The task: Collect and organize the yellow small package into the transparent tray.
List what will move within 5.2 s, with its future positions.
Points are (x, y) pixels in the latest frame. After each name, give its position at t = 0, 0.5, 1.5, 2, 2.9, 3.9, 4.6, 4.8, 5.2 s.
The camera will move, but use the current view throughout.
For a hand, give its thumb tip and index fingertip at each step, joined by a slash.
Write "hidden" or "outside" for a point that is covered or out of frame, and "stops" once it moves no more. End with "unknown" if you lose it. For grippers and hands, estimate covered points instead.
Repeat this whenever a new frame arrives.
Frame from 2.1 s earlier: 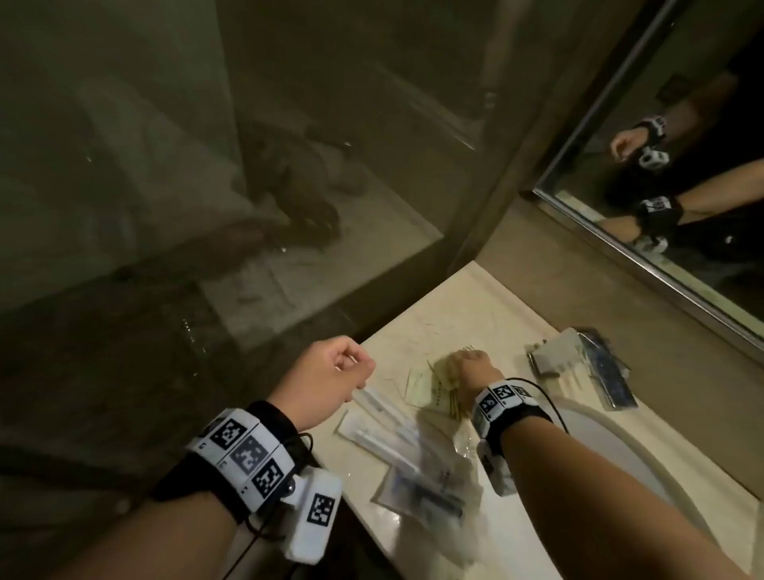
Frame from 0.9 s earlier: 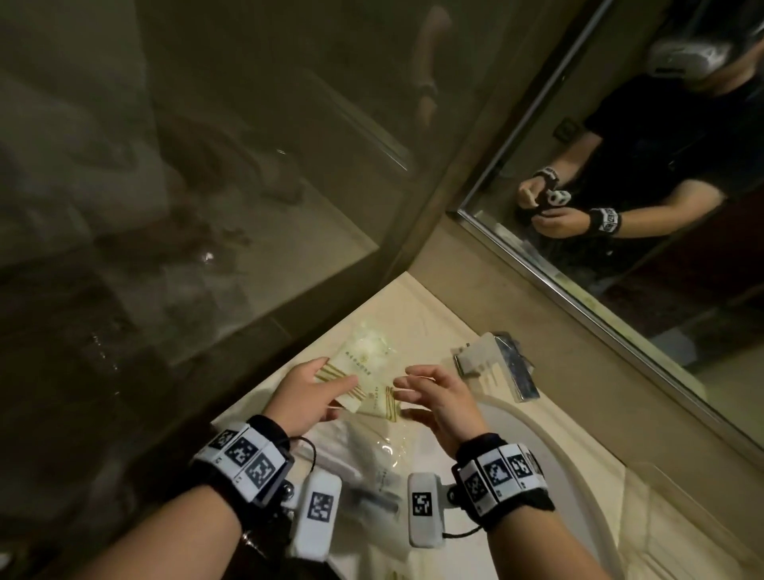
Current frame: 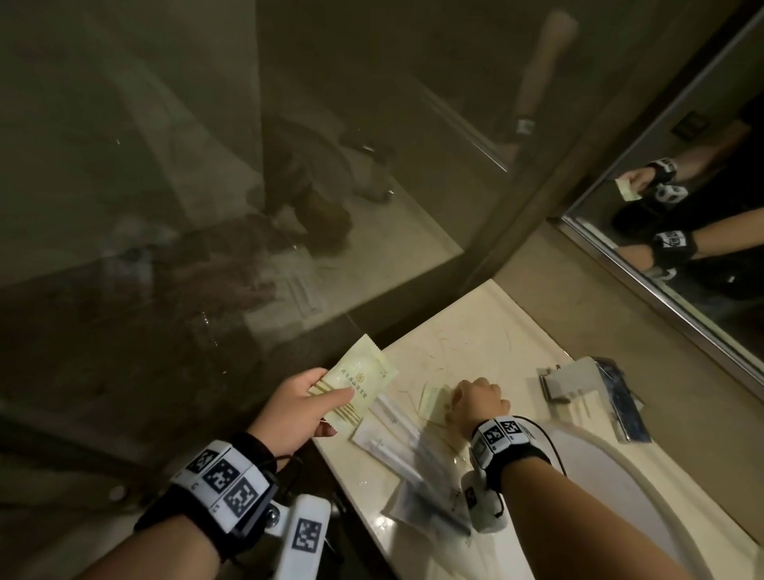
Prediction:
small yellow striped sachet: (356, 380) (358, 383) (441, 388) (439, 389) (442, 399) (475, 364) (601, 453) (664, 514) outside
small yellow striped sachet: (437, 404) (443, 402) (562, 445) (539, 428) (540, 474) (533, 439) (681, 552) outside outside
left hand: (350, 391)/(353, 387) (357, 398)/(354, 385) (437, 399)/(432, 380) (433, 399)/(435, 383) (450, 397)/(452, 387) (474, 368)/(484, 371) (592, 448)/(609, 464) (687, 555)/(683, 542) outside
right hand: (455, 407)/(457, 395) (452, 408)/(457, 406) (545, 418)/(554, 385) (537, 408)/(549, 401) (501, 414)/(508, 383) (510, 411)/(531, 418) (637, 505)/(654, 516) (698, 571)/outside outside

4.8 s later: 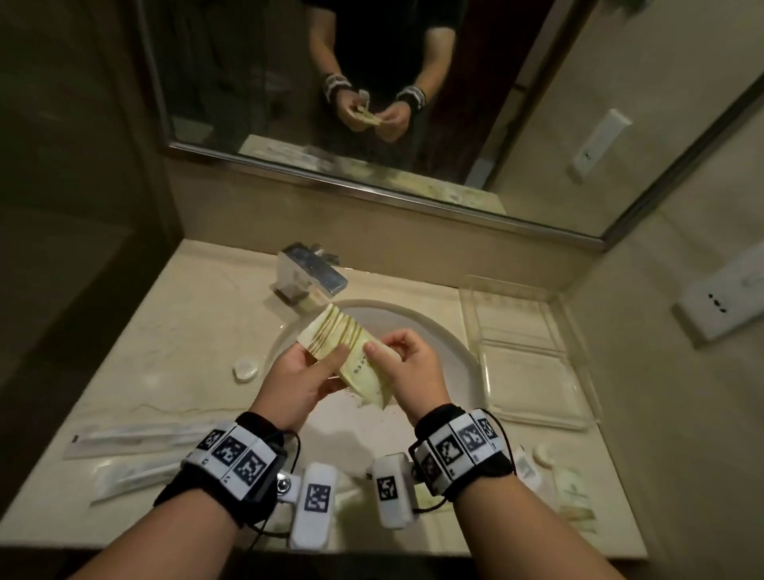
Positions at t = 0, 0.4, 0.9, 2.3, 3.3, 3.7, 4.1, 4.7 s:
small yellow striped sachet: (325, 331) (394, 346) (449, 367) (476, 371) (519, 393) (504, 381) (448, 365) (374, 357)
small yellow striped sachet: (358, 365) (421, 382) (473, 407) (487, 389) hidden hidden hidden hidden
small yellow striped sachet: hidden hidden (520, 493) (500, 430) (539, 446) (529, 434) (474, 413) (400, 387)
small yellow striped sachet: (574, 497) (574, 497) (574, 497) (574, 497) (574, 495) (609, 440) (518, 424) (438, 413)
left hand: (344, 345)/(350, 338) (416, 372)/(414, 363) (471, 397)/(463, 386) (502, 396)/(496, 395) (541, 428)/(535, 414) (529, 415)/(522, 403) (475, 396)/(470, 386) (398, 383)/(396, 375)
right hand: (365, 347)/(378, 348) (505, 370)/(509, 375) (549, 458)/(555, 451) (511, 426)/(514, 406) (566, 498)/(591, 498) (603, 444)/(602, 441) (525, 419)/(520, 405) (445, 408)/(454, 404)

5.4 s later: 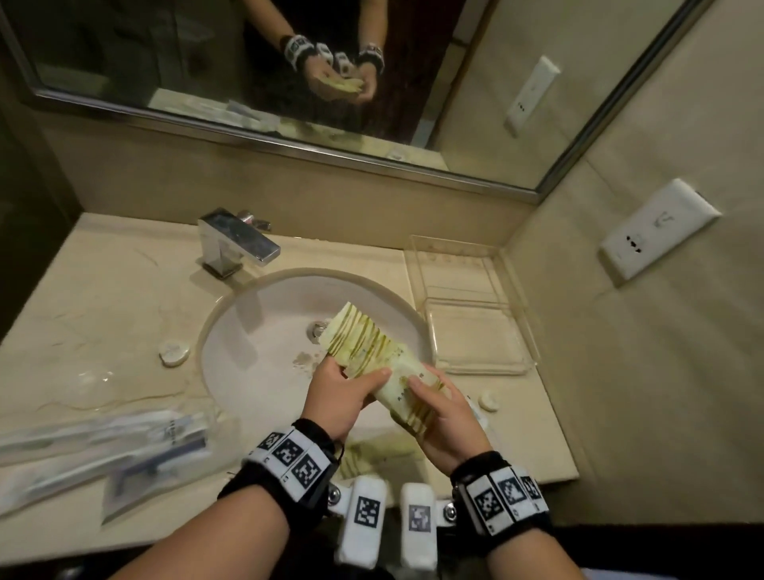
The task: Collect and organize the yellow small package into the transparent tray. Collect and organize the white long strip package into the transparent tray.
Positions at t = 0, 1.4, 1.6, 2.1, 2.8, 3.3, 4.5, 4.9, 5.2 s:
small yellow striped sachet: (344, 330) (438, 322) (437, 316) (439, 312) (439, 306) (451, 301) hidden hidden hidden
small yellow striped sachet: (403, 386) (470, 325) (471, 321) (466, 321) (465, 316) stops
left hand: (384, 373)/(377, 358) (456, 342)/(448, 333) (463, 345)/(452, 344) (457, 344)/(453, 335) (457, 355)/(456, 321) (467, 330)/(458, 322) (121, 392)/(116, 383) outside outside
right hand: (407, 380)/(404, 362) (471, 318)/(475, 309) (469, 315)/(476, 312) (473, 309)/(490, 311) (481, 314)/(492, 311) (502, 305)/(505, 302) (219, 370)/(230, 365) (123, 423)/(130, 407) (133, 411)/(133, 410)

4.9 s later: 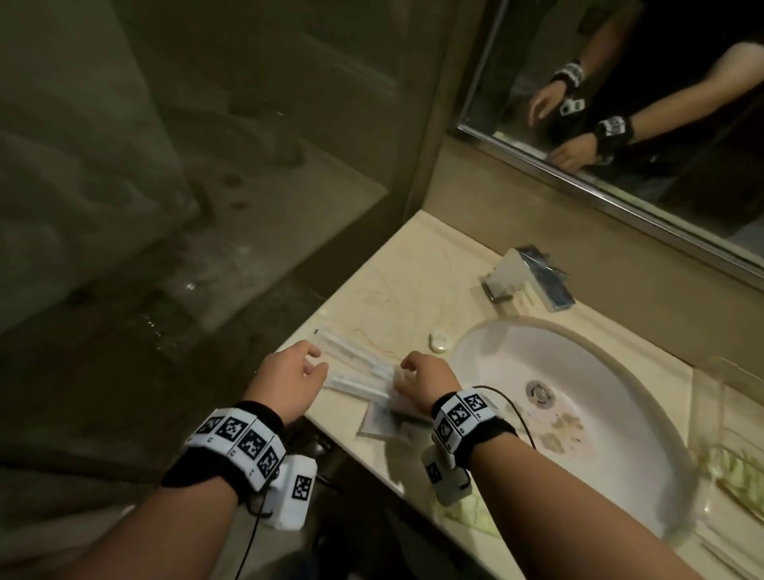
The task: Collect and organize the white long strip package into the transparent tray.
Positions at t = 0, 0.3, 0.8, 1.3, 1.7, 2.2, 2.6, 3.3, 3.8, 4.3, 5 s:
long white wrapped packet: (356, 353) (349, 349) (352, 342) (304, 317) (288, 310) (316, 315) (365, 301) (568, 362) (722, 440) outside outside
long white wrapped packet: (364, 390) (364, 390) (364, 390) (364, 390) (354, 384) (364, 369) (394, 381) (571, 407) (697, 467) outside outside
left hand: (325, 360)/(321, 354) (297, 367)/(293, 360) (350, 338)/(338, 307) (307, 344)/(296, 356) (286, 338)/(289, 354) (317, 339)/(316, 354) (387, 329)/(370, 332) (548, 415)/(545, 399) (676, 425)/(675, 441) outside outside
right hand: (399, 374)/(402, 365) (400, 368)/(397, 366) (394, 336)/(389, 337) (387, 365)/(395, 347) (385, 388)/(390, 388) (401, 381)/(394, 375) (429, 359)/(426, 354) (607, 386)/(590, 390) (706, 438)/(705, 442) outside outside/(759, 505)

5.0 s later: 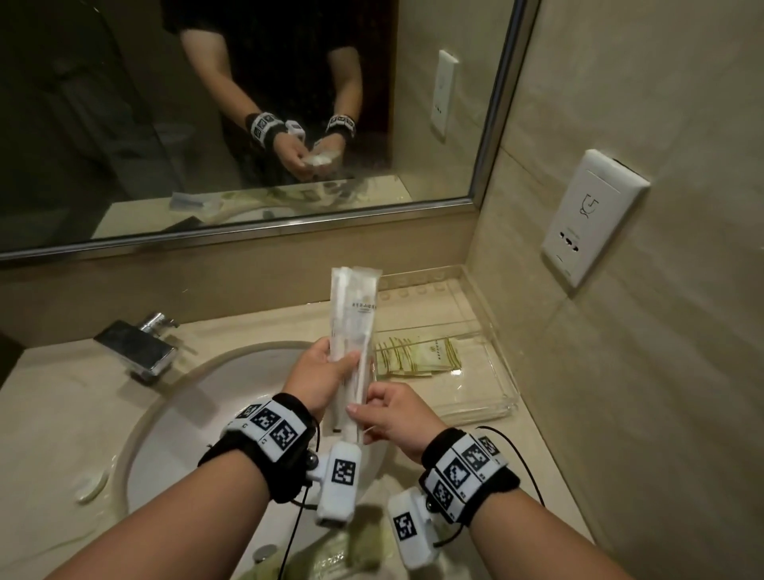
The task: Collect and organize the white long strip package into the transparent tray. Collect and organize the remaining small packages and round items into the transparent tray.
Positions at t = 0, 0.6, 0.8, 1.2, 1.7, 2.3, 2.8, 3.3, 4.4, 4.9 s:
long white wrapped packet: (344, 341) (377, 370) (392, 417) (425, 396) (441, 388) (429, 389) stops
long white wrapped packet: (361, 347) (386, 370) (396, 423) (428, 402) (443, 396) (431, 398) stops
long yellow striped packet: (334, 554) (334, 554) (334, 554) (334, 554) (334, 554) (334, 554) (334, 554) (334, 554) (332, 548) outside
left hand: (357, 353)/(359, 347) (356, 392)/(368, 386) (380, 418)/(385, 418) (417, 397)/(422, 394) (435, 389)/(437, 374) (397, 394)/(396, 392) (404, 398)/(400, 389) (380, 402)/(374, 396) (97, 548)/(104, 549) outside
right hand: (347, 410)/(347, 407) (407, 373)/(406, 365) (400, 421)/(393, 393) (435, 404)/(429, 381) (449, 384)/(447, 381) (447, 379)/(445, 373) (450, 380)/(445, 381) (421, 399)/(420, 395) outside/(279, 572) outside

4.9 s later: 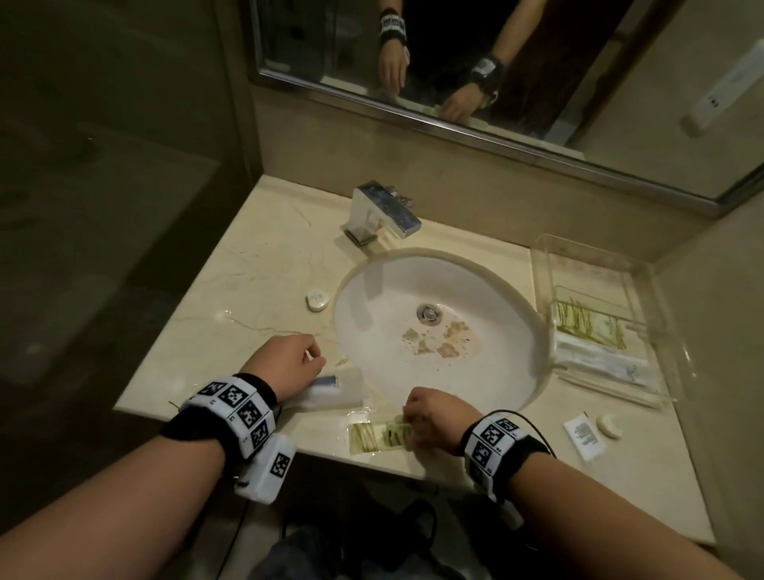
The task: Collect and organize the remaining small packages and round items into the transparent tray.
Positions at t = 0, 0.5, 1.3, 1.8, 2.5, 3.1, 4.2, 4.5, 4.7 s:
long yellow striped packet: (406, 435) (409, 433) (516, 366) (556, 355) (600, 340) (591, 333) stops
long yellow striped packet: (380, 438) (389, 435) (507, 363) (550, 352) (593, 336) (580, 328) (573, 328) stops
left hand: (322, 357)/(320, 360) (381, 363)/(373, 360) (530, 366)/(514, 367) (577, 353)/(562, 358) (607, 326)/(576, 315) (599, 325)/(572, 318) (580, 325)/(562, 322) stops
right hand: (411, 432)/(403, 418) (417, 424)/(413, 415) (541, 357)/(532, 352) (577, 353)/(570, 337) (625, 348)/(627, 342) (635, 346)/(629, 338) (607, 335)/(611, 332) (607, 353)/(599, 330) (597, 341)/(599, 326)

